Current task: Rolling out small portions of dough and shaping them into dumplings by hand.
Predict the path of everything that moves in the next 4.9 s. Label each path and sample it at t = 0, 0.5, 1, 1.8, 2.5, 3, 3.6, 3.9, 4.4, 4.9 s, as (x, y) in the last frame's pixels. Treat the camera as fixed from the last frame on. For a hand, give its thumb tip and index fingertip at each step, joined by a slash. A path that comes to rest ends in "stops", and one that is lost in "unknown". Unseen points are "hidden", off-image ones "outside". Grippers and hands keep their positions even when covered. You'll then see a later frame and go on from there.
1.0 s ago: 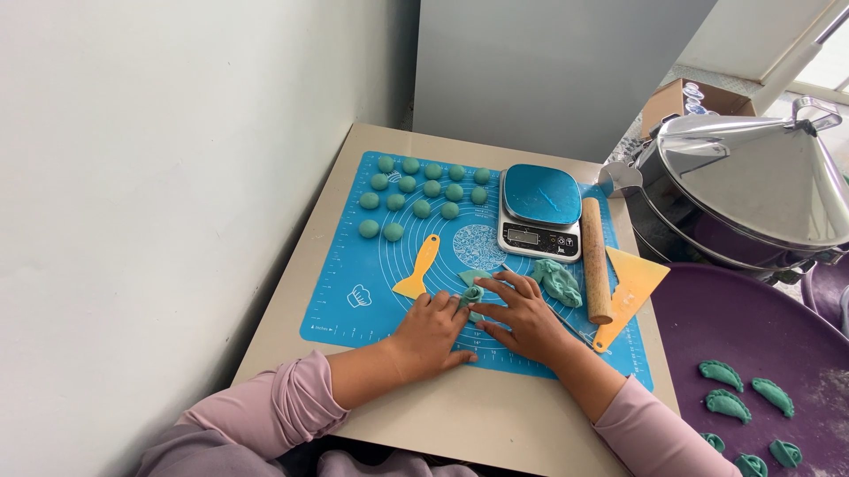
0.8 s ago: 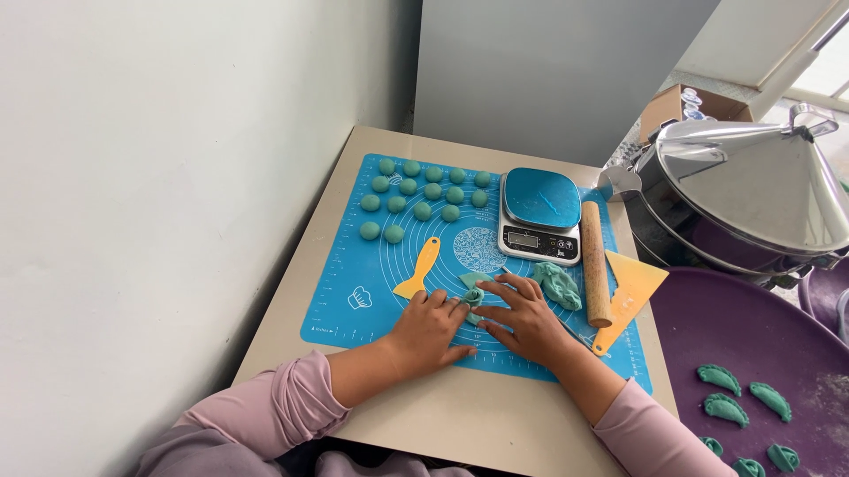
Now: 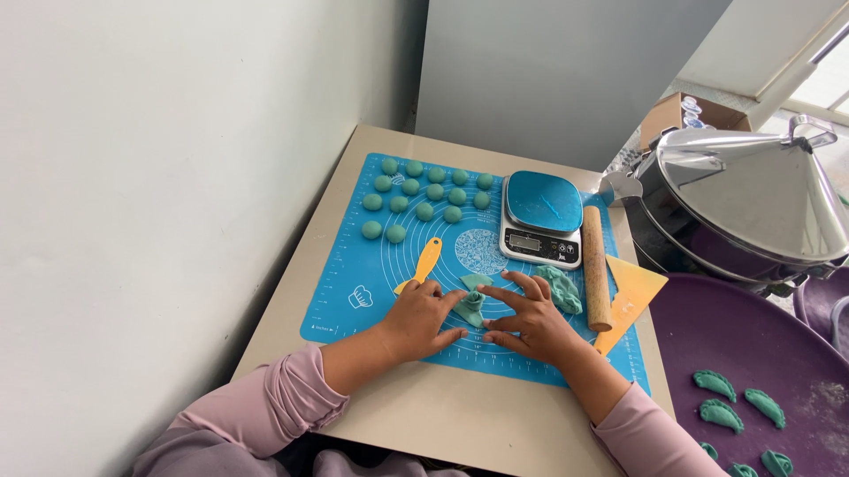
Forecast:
left hand: (464, 329)/(460, 295) (464, 326)/(463, 295) (462, 322)/(462, 298) (469, 316)/(464, 281) (474, 332)/(471, 287) (474, 331)/(470, 289) (476, 339)/(474, 280) (480, 343)/(471, 285) (482, 337)/(481, 279) (472, 332)/(467, 275)
right hand: (480, 338)/(485, 328) (476, 345)/(480, 329) (477, 348)/(486, 335) (512, 295)/(522, 263) (484, 311)/(486, 296) (483, 310)/(480, 289) (479, 311)/(482, 281) (481, 308)/(485, 276) (494, 299)/(502, 266) (527, 285)/(533, 285)

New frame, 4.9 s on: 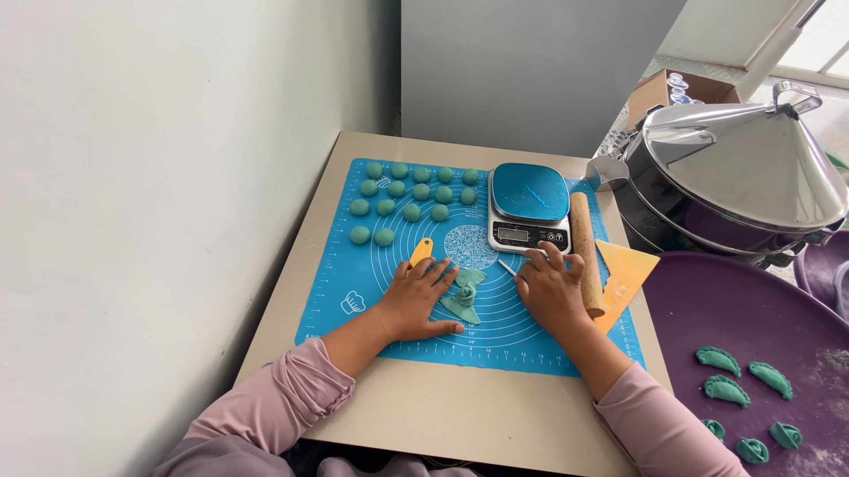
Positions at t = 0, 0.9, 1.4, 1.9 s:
thin metal stick: (515, 274) (496, 289) (476, 271) (473, 273)
left hand: (464, 327)/(456, 270) (463, 295)/(460, 285) (440, 271)/(441, 268) (429, 263)/(431, 271)
right hand: (518, 276)/(524, 275) (486, 291)/(482, 288) (512, 273)/(511, 269) (516, 276)/(521, 270)

